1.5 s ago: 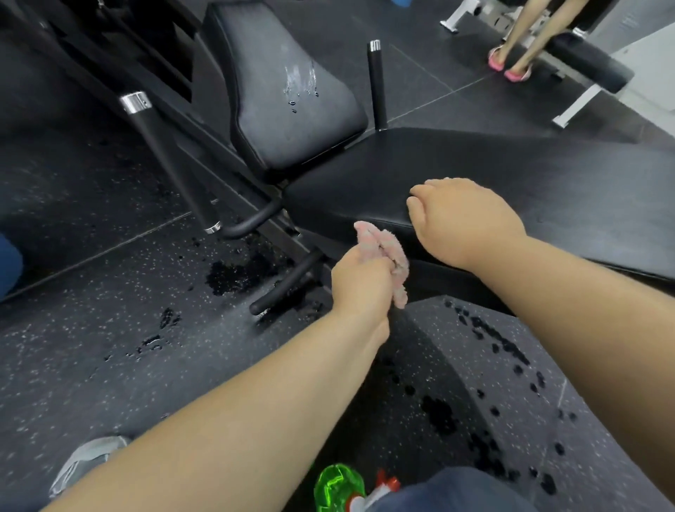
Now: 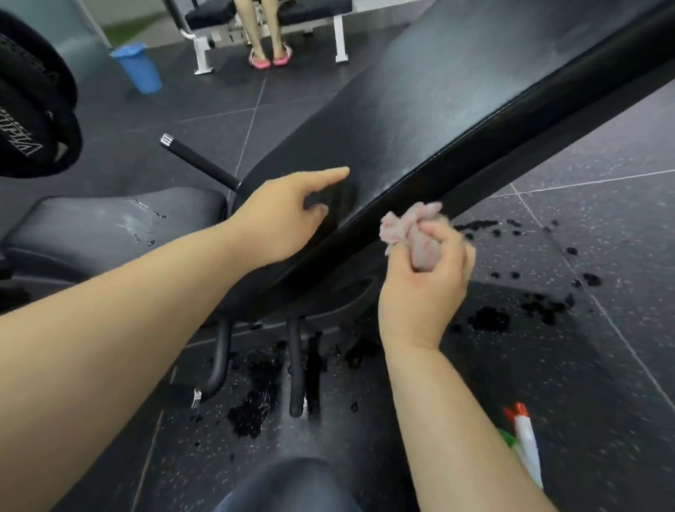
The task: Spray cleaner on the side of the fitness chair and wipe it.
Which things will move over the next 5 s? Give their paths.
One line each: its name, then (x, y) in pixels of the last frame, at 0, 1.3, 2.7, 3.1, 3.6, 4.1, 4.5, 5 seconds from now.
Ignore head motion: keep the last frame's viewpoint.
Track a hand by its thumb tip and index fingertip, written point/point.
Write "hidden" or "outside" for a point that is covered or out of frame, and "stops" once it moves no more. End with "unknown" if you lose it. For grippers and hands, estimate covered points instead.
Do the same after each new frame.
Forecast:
pink striped cloth: (413, 234) (483, 250) (531, 345) (512, 341) (510, 354) (479, 368) (583, 292) outside
green spray bottle: (517, 449) (517, 449) (517, 449) (517, 449) (517, 449) (507, 452) outside outside
left hand: (321, 204)/(346, 162) (466, 229)/(480, 192) (520, 335)/(491, 288) (501, 337)/(483, 264) (509, 360)/(494, 354) (490, 340)/(487, 345) (581, 275)/(611, 254) outside
right hand: (400, 240)/(413, 231) (503, 229)/(482, 241) (547, 324)/(512, 336) (518, 319)/(500, 332) (528, 355)/(514, 343) (482, 442)/(498, 394) (665, 291)/(659, 309) outside

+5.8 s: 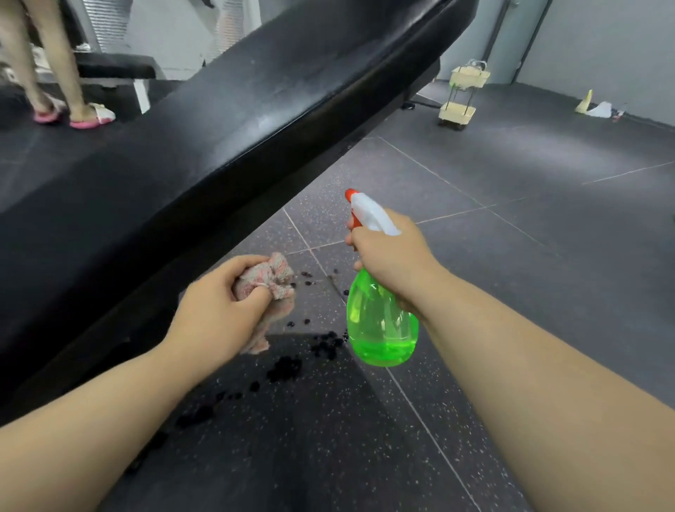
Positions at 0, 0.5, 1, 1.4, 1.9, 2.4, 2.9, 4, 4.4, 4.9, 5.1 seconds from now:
pink striped cloth: (268, 293) (46, 409) outside outside (81, 504) (303, 286) (436, 131) (381, 125) (401, 105) (392, 115) (407, 104)
green spray bottle: (379, 293) (209, 411) outside outside outside outside stops
left hand: (263, 287)/(279, 264) (40, 408)/(55, 374) outside outside (88, 488)/(91, 480) (299, 294)/(297, 273) (386, 84)/(408, 14) (378, 90)/(394, 25) stops
right hand: (354, 232)/(353, 235) (160, 345)/(159, 348) outside outside outside/(191, 487) (310, 262)/(282, 265) (429, 132)/(446, 114) (372, 104)/(366, 94) (398, 83)/(390, 66) (386, 95)/(384, 80) (404, 84)/(411, 66)

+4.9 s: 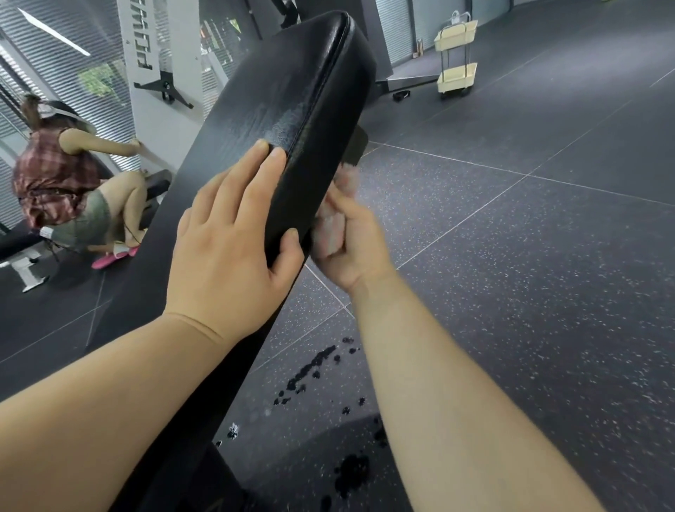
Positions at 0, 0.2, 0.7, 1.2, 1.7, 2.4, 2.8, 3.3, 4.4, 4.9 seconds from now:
pink striped cloth: (333, 213) (346, 193) (318, 239) (265, 335) (252, 350) (206, 443) (237, 382) (216, 475) (194, 472) outside
left hand: (284, 229)/(267, 150) (285, 227)/(265, 149) (281, 229)/(260, 153) (260, 282)/(239, 197) (215, 356)/(175, 282) (186, 390)/(150, 322) (132, 498)/(87, 437) outside/(75, 453) outside/(74, 456) outside/(47, 500)
right hand: (318, 194)/(305, 184) (334, 170)/(329, 156) (307, 204)/(305, 197) (242, 311)/(246, 305) (237, 333)/(233, 317) (198, 412)/(195, 405) (227, 359)/(226, 354) (214, 452)/(212, 431) (213, 427)/(189, 482) outside/(166, 503)

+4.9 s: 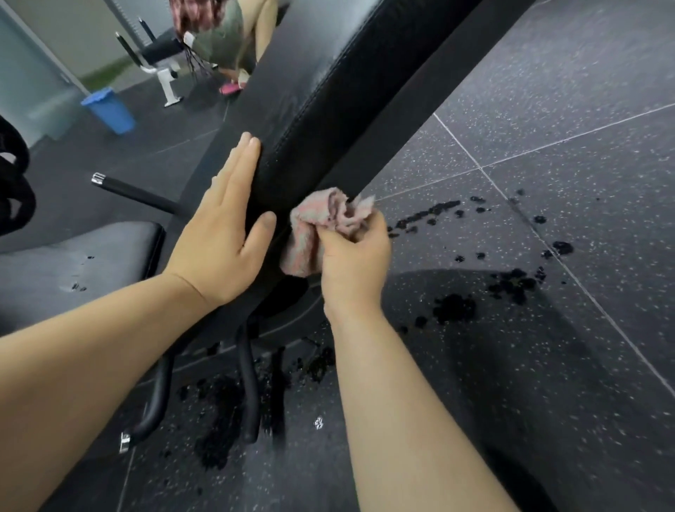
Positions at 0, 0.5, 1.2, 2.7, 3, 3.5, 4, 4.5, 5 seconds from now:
pink striped cloth: (322, 225) (335, 205) (349, 241) (266, 301) (302, 252) (289, 263) (214, 352) (194, 367) (268, 299)
left hand: (266, 212)/(250, 134) (257, 231)/(240, 156) (258, 233)/(237, 156) (243, 239)/(238, 159) (212, 269)/(203, 210) (199, 273)/(189, 228) (191, 284)/(182, 244) (164, 326)/(154, 291) (161, 329)/(150, 295)
right hand: (313, 218)/(334, 206) (326, 201)/(345, 188) (369, 226)/(341, 223) (245, 294)/(247, 295) (293, 242)/(293, 232) (272, 255)/(274, 250) (206, 343)/(201, 342) (189, 357)/(181, 360) (263, 293)/(255, 292)

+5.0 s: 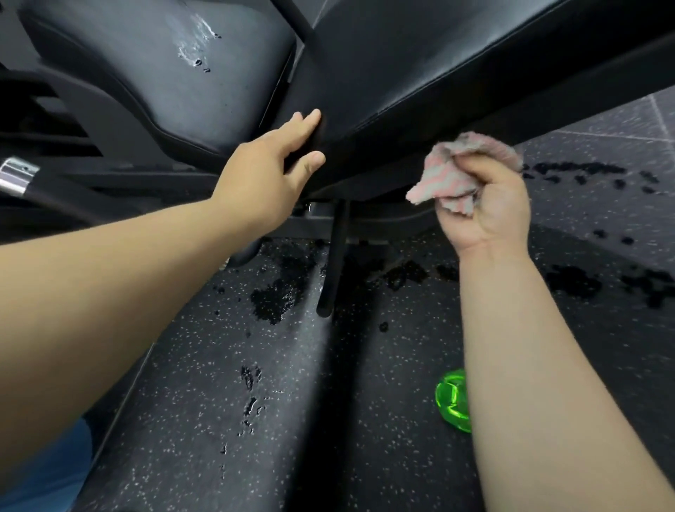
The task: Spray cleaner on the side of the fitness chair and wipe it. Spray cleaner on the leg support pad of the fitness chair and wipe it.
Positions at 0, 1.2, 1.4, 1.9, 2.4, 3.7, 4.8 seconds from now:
pink striped cloth: (459, 172) (640, 187) (564, 251) (449, 244) (330, 198) hidden hidden
green spray bottle: (456, 401) (456, 401) (456, 401) (469, 387) (449, 351) hidden hidden
left hand: (315, 152)/(315, 103) outside/(634, 159) (570, 273)/(572, 270) (466, 245)/(460, 244) (330, 197)/(326, 186) unknown
right hand: (446, 163)/(458, 153) (674, 171)/(624, 163) (585, 237)/(539, 230) (447, 402)/(477, 325) (441, 320)/(460, 288) unknown

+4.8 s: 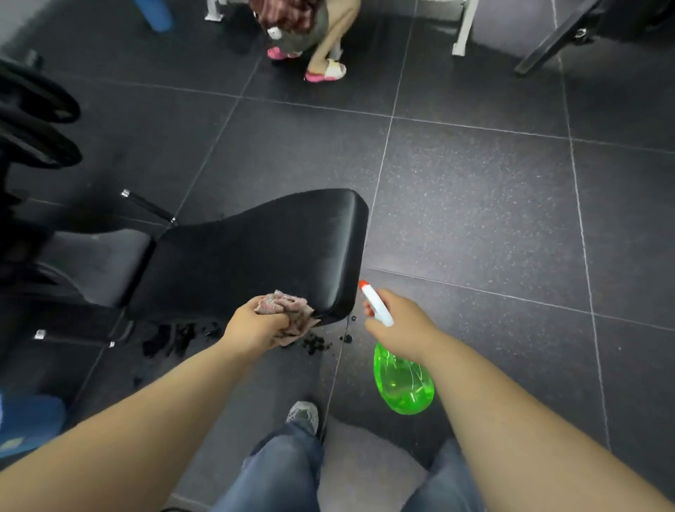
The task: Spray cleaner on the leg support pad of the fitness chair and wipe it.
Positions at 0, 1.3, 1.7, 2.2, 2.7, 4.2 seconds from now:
pink striped cloth: (288, 316) (387, 317) (392, 326) (395, 287) (418, 271) (389, 347)
green spray bottle: (398, 359) (501, 252) (500, 256) (490, 216) (507, 208) (405, 330)
left hand: (280, 330)/(290, 309) (399, 328)/(376, 306) (403, 334)/(386, 312) (400, 296)/(389, 273) (421, 277)/(408, 264) (395, 349)/(383, 349)
right hand: (369, 319)/(368, 312) (441, 271)/(432, 271) (438, 267)/(420, 269) (426, 217)/(421, 215) (445, 216)/(450, 213) (407, 330)/(387, 317)

